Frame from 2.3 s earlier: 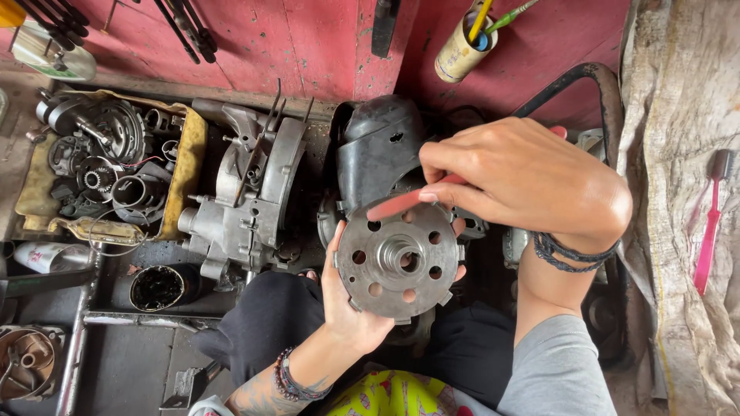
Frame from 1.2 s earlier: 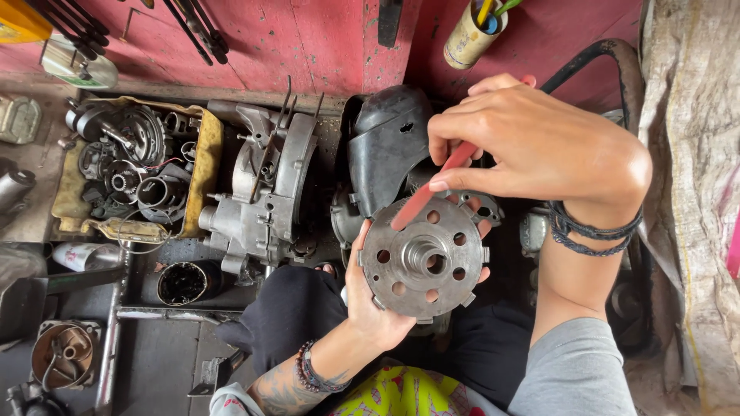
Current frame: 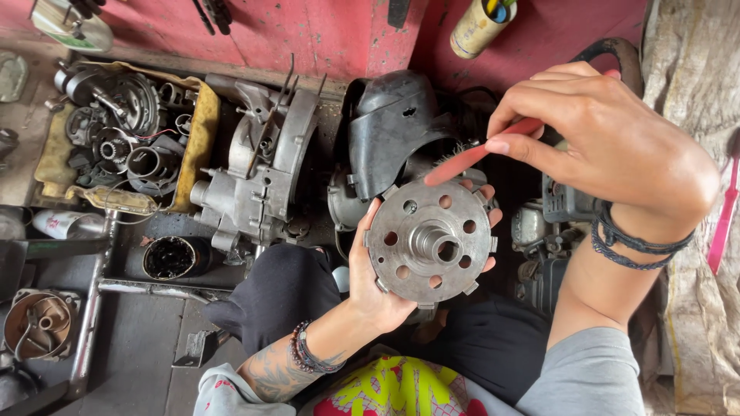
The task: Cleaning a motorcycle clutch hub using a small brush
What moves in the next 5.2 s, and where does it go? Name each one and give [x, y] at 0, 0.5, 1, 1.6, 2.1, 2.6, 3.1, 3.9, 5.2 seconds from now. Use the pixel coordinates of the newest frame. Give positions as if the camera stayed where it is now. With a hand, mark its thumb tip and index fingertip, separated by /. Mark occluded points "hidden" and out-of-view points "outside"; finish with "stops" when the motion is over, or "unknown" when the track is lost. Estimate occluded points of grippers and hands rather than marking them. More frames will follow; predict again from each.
small red-handled brush: [516, 132] [468, 134] [493, 135] [483, 159] [474, 169] [469, 178] [464, 153] [487, 143] [470, 172]
left hand: [377, 197]/[460, 178] [367, 195]/[438, 178] [378, 201]/[442, 191] [380, 198]/[453, 185] [384, 196]/[456, 185] [384, 194]/[452, 181] [384, 194]/[452, 181] [388, 195]/[459, 181] [385, 204]/[444, 195]
right hand: [497, 150]/[504, 138] [450, 155]/[468, 141] [468, 165]/[486, 146] [465, 184]/[483, 167] [456, 196]/[473, 178] [453, 204]/[474, 185] [452, 178]/[462, 162] [463, 175]/[479, 146] [455, 201]/[459, 170]

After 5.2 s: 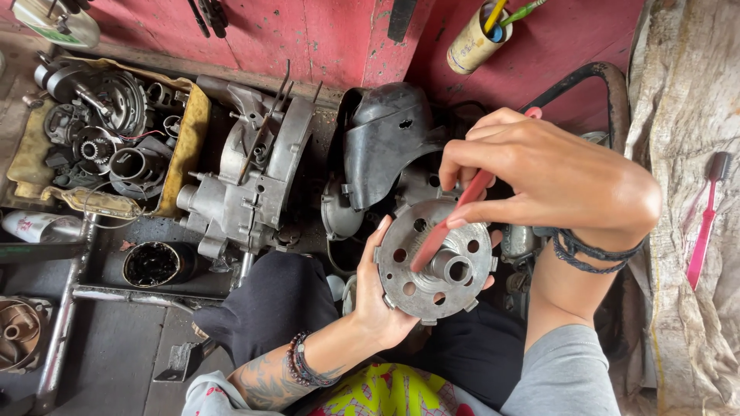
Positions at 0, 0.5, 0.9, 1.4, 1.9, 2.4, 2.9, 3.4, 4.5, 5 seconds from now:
small red-handled brush: [474, 191] [472, 185] [472, 185] [481, 184] [480, 185] [494, 164] [483, 168] [464, 189] [475, 193] [484, 183]
left hand: [385, 219]/[445, 210] [381, 218]/[443, 209] [379, 218]/[439, 208] [381, 218]/[439, 209] [380, 217]/[438, 208] [381, 214]/[448, 202] [381, 213]/[457, 200] [376, 220]/[432, 210] [382, 218]/[439, 206] [378, 217]/[439, 206]
right hand: [459, 220]/[462, 188] [459, 208]/[459, 179] [458, 209]/[459, 178] [465, 212]/[465, 179] [460, 211]/[464, 180] [467, 196]/[480, 159] [467, 197]/[478, 161] [450, 217]/[469, 191] [457, 222]/[480, 196] [463, 211]/[486, 186]

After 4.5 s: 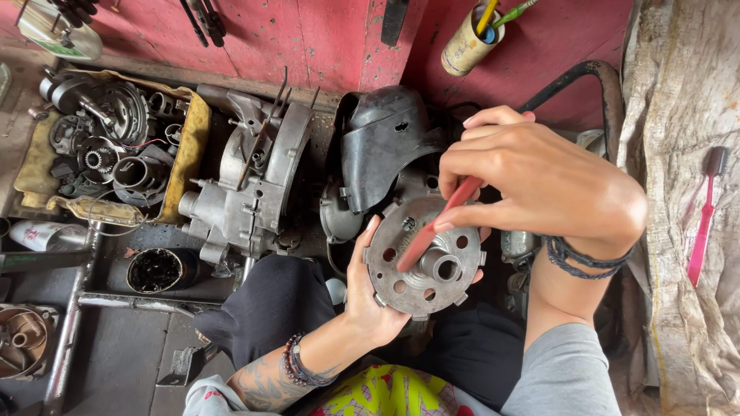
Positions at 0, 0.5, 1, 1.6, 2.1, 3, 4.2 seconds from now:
small red-handled brush: [462, 194] [471, 184] [499, 164] [499, 162] [470, 187] [500, 166] [493, 169]
right hand: [445, 223]/[468, 197] [452, 212]/[473, 187] [474, 193]/[497, 165] [467, 195]/[492, 170] [452, 217]/[475, 191] [474, 195]/[497, 171] [465, 200]/[490, 174]

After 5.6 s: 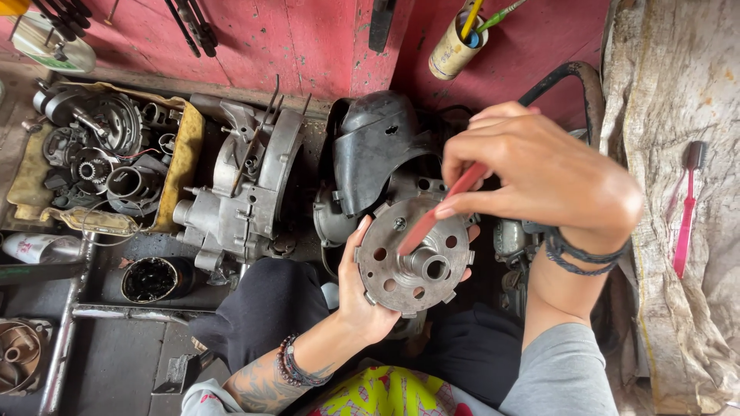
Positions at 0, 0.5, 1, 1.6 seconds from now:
right hand: [445, 212]/[469, 187] [451, 197]/[474, 174] [440, 208]/[462, 182] [430, 217]/[456, 189]

